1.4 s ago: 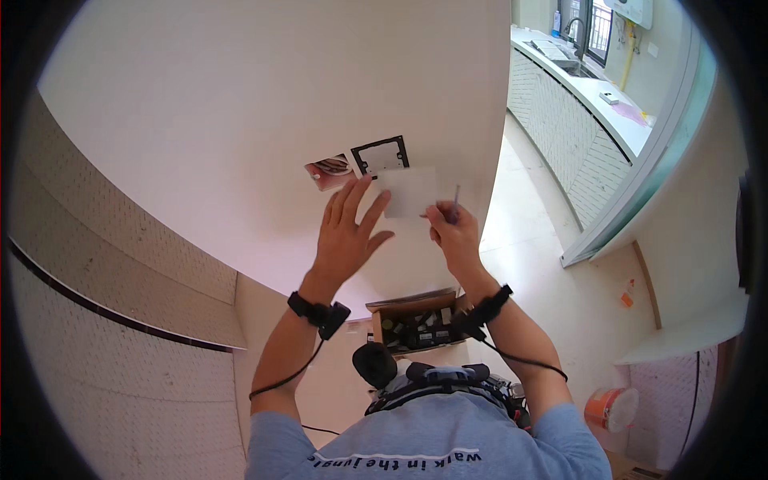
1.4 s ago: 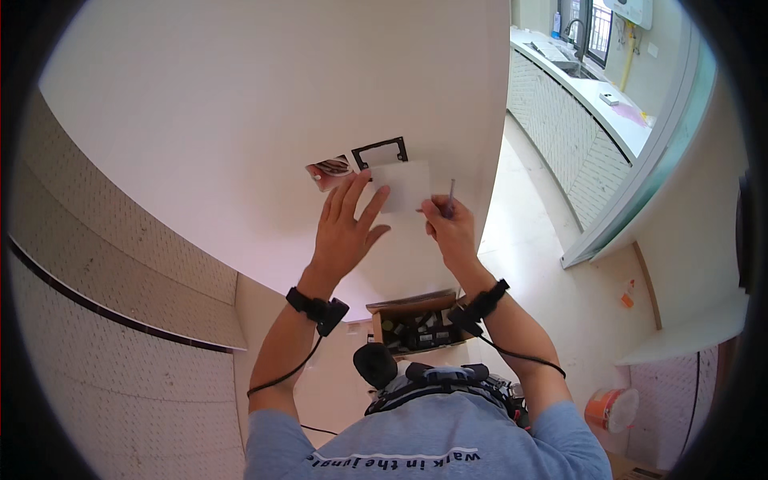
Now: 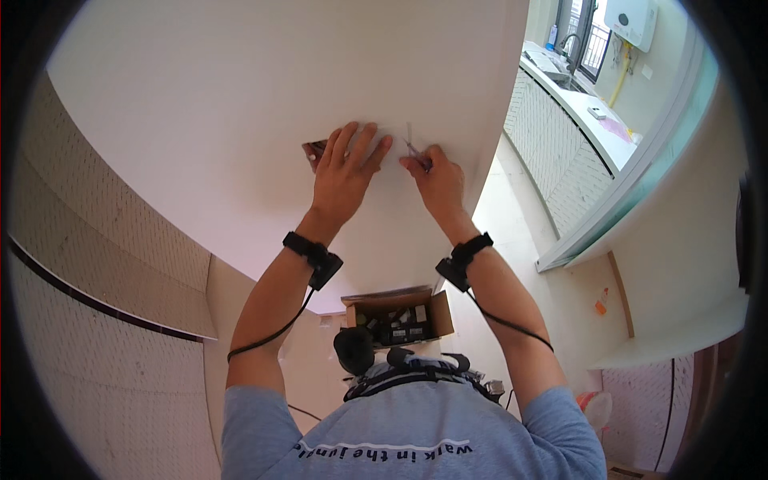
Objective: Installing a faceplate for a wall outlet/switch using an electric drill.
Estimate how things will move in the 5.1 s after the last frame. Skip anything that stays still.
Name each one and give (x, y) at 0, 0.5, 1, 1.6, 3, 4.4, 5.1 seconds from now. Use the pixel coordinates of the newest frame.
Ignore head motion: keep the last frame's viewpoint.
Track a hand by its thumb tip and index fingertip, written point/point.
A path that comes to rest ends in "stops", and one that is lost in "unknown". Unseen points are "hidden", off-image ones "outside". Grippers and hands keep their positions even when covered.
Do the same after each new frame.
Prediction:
white square switch faceplate: (385, 145) (384, 142) (386, 142) (384, 144) (384, 141) (380, 123) (382, 126)
small purple-handled screwdriver: (419, 156) (418, 149) (421, 152) (421, 158) (423, 150) (417, 138) (413, 146)
left hand: (374, 165)/(390, 140) (362, 173)/(358, 160) (364, 169)/(358, 161) (364, 169)/(356, 160) (357, 175)/(349, 174) (367, 253)/(364, 240) (354, 119)/(349, 121)
right hand: (402, 162)/(423, 164) (403, 158)/(423, 161) (404, 157)/(425, 163) (403, 163)/(423, 164) (407, 157)/(423, 162) (404, 140)/(420, 141) (406, 146)/(411, 145)

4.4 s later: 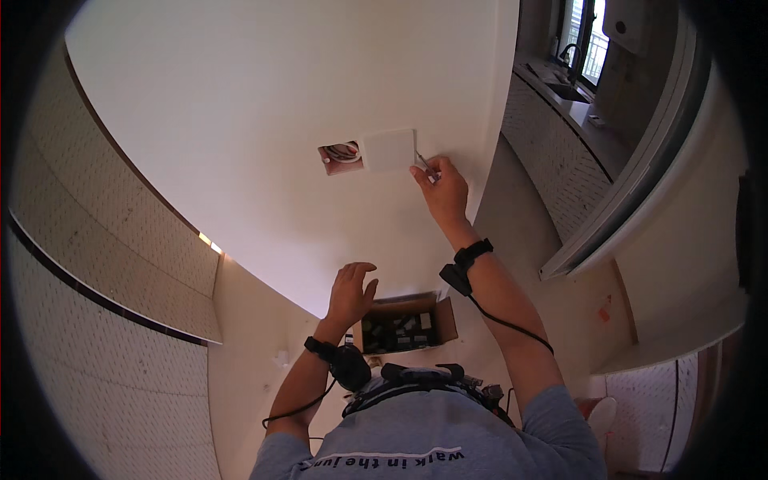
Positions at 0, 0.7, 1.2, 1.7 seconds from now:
small purple-handled screwdriver: (427, 167) (423, 175) (422, 170) (469, 306)
left hand: (374, 282)/(371, 269) (362, 149)/(357, 150) (361, 143)/(357, 145) (398, 252)/(397, 232)
right hand: (414, 169)/(430, 170) (416, 175)/(420, 174) (417, 171)/(422, 169) (461, 314)/(465, 318)

